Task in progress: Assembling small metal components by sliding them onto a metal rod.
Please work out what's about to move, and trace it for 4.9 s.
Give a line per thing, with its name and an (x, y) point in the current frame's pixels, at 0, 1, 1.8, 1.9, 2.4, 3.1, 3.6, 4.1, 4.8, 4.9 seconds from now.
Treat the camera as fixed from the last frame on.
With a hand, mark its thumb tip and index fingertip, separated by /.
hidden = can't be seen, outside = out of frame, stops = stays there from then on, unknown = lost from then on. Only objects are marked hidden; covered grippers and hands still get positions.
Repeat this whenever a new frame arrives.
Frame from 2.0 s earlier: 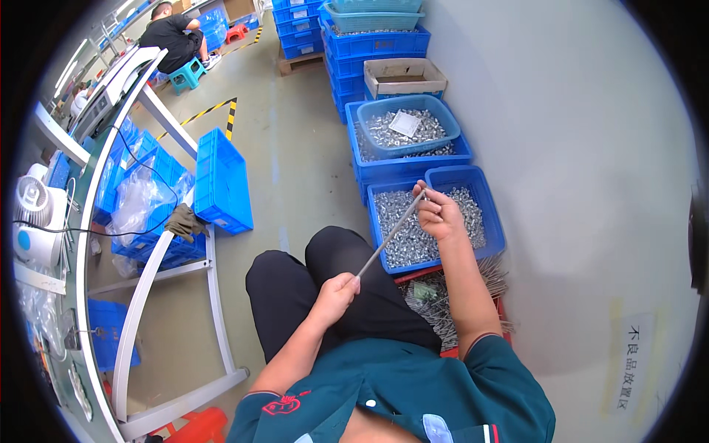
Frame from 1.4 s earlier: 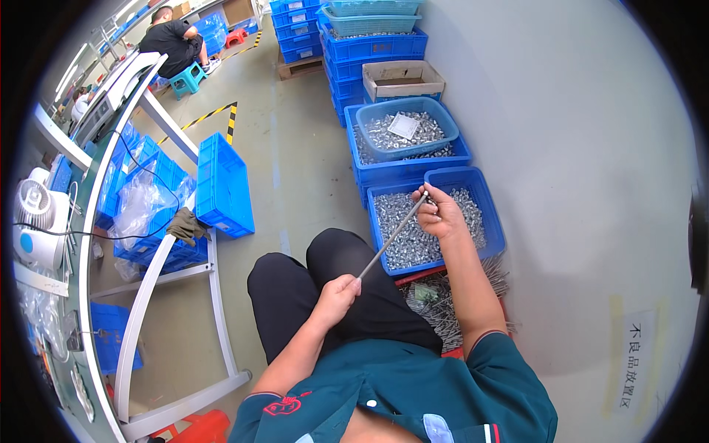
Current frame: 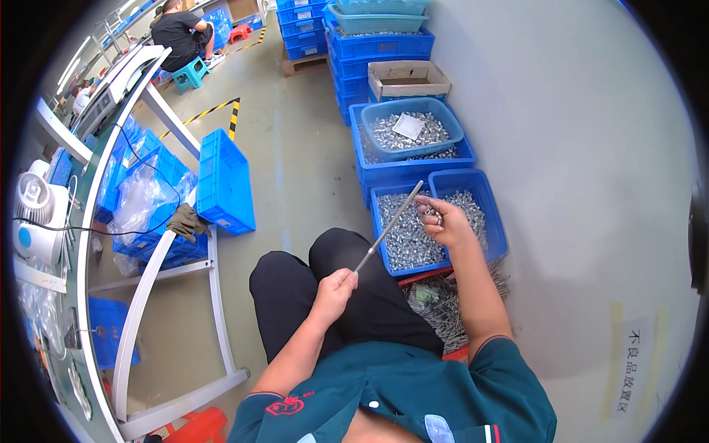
handful of small metal sleeves: (436, 218) (439, 205) (425, 232) (424, 228) (441, 204) (436, 204) (434, 216) (441, 204) (431, 232) (432, 228)
right hand: (431, 198)/(419, 201) (430, 182)/(426, 190) (425, 217)/(417, 222) (424, 214)/(414, 217) (441, 181)/(435, 190) (427, 180)/(420, 191) (427, 197)/(419, 198) (435, 179)/(429, 188) (417, 216)/(412, 214) (423, 207)/(418, 209)

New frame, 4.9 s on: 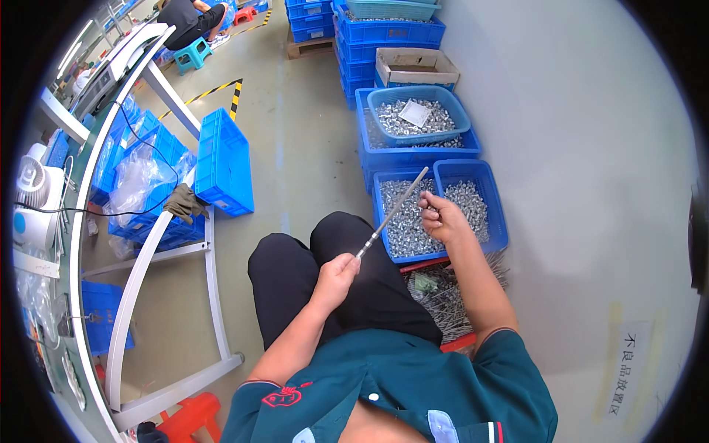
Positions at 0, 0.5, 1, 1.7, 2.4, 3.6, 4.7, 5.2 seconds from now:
handful of small metal sleeves: (435, 216) (443, 193) (445, 196) (444, 194) hidden (448, 193) (451, 199) hidden
right hand: (427, 195)/(422, 197) (440, 165)/(429, 168) (439, 170)/(432, 176) (439, 168)/(430, 174) (440, 165)/(432, 173) (446, 170)/(442, 168) (443, 177)/(435, 174) (439, 180)/(433, 183)

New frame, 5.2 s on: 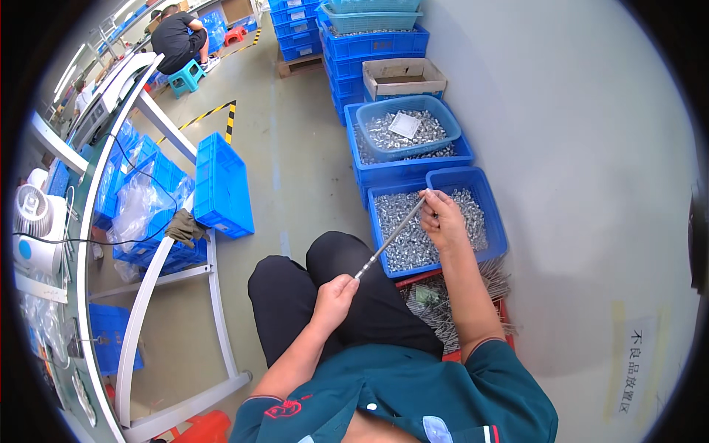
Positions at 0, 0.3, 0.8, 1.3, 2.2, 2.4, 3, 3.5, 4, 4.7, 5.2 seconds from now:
long metal rod: (389, 240) (392, 242) (394, 239) (387, 231) (414, 177) (405, 177) (396, 179) (388, 182) (411, 187) stops
small metal sleeve: hidden hidden (426, 184) (418, 174) (399, 241) (395, 243) (385, 246) (379, 241) (396, 243) stops
left hand: (355, 282)/(354, 291) (360, 284)/(357, 299) (368, 285)/(366, 300) (357, 286)/(355, 303) (384, 237)/(388, 249) (382, 239)/(385, 250) (377, 240)/(381, 249) (377, 238)/(383, 241) (394, 239)/(399, 241) stops
right hand: (428, 193)/(422, 196) (433, 188)/(423, 191) (431, 183)/(418, 187) (434, 164)/(423, 172) (392, 246)/(396, 228) (388, 249)/(393, 230) (379, 254)/(382, 233) (404, 281)/(402, 279) (443, 326)/(445, 327) (450, 328)/(457, 333) (451, 332)/(448, 337)

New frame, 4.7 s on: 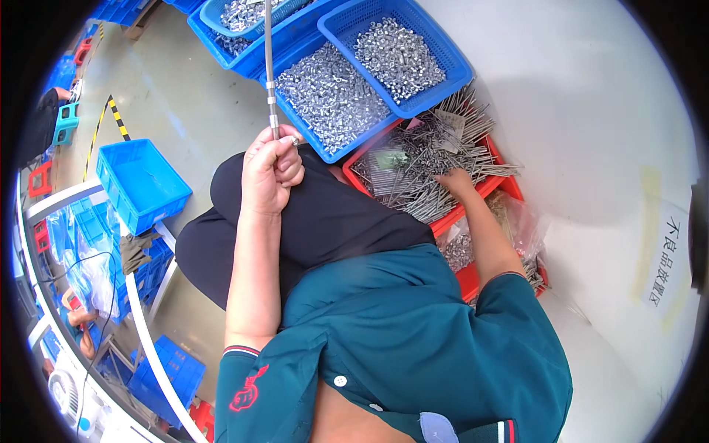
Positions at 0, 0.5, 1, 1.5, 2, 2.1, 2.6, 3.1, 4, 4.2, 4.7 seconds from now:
long metal rod: (269, 63) (272, 55) (274, 61) (292, 60) (296, 60) (294, 59) (279, 56) (272, 61) (271, 63) (260, 63) (265, 65)
small metal sleeve: (295, 142) (297, 141) (303, 144) (309, 149) (312, 146) (312, 143) (300, 139) (300, 139) (300, 146) (299, 139) (284, 136)
thin metal pin: hidden (431, 185) (339, 154) (328, 149) (332, 142) (331, 141) (344, 145) (323, 138) hidden hidden hidden
left hand: (287, 138)/(295, 135) (290, 137)/(298, 131) (292, 143)/(302, 138) (300, 147)/(306, 142) (304, 143)/(310, 139) (304, 141)/(309, 137) (297, 138)/(302, 135) (291, 142)/(299, 136) (290, 144)/(298, 139) (287, 137)/(294, 135) (274, 142)/(291, 143)
right hand: (437, 179)/(447, 181) (437, 194)/(435, 201) (365, 164)/(354, 157) (352, 152)/(344, 148) (353, 141)/(346, 139) (354, 140)/(348, 138) (371, 145)/(363, 146) (354, 141)/(349, 134) (380, 147)/(382, 134) (306, 151)/(306, 128) (290, 120)/(293, 120)

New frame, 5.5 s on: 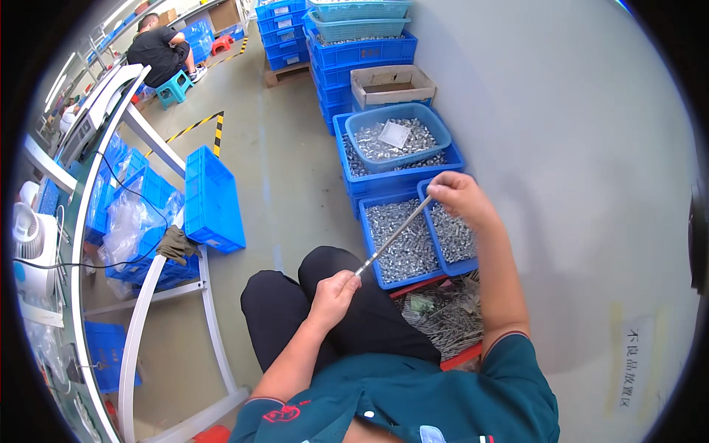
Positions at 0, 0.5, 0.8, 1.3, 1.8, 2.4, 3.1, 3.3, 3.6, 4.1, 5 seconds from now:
long metal rod: (392, 238) (387, 216) (386, 219) (398, 233) (400, 232) (387, 220) (395, 227) (399, 231) (400, 233) (397, 235) (392, 227)
handful of small metal sleeves: hidden (414, 247) (425, 245) (449, 213) (452, 209) (424, 241) (432, 217) (443, 214) (444, 204) (440, 209) (428, 225)
right hand: (429, 189)/(432, 192) (404, 235)/(402, 240) (419, 229)/(414, 226) (446, 183)/(442, 176) (444, 184)/(442, 172) (415, 226)/(409, 220) (435, 201)/(428, 203) (446, 188)/(436, 195) (448, 176)/(437, 183) (438, 181)/(429, 185) (430, 213)/(426, 207)

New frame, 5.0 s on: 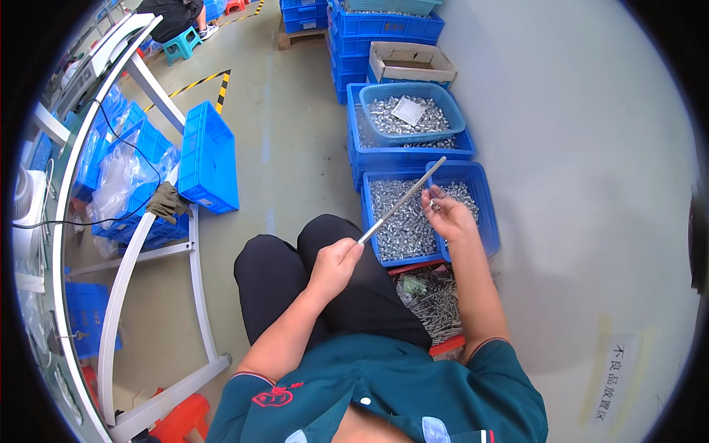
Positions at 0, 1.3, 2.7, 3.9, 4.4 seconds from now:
handful of small metal sleeves: (434, 206) (398, 228) hidden (456, 196) (450, 194)
right hand: (437, 194)/(435, 187) (400, 224)/(392, 218) (421, 205)/(417, 203) (464, 169)/(457, 170) (456, 174)/(442, 176)

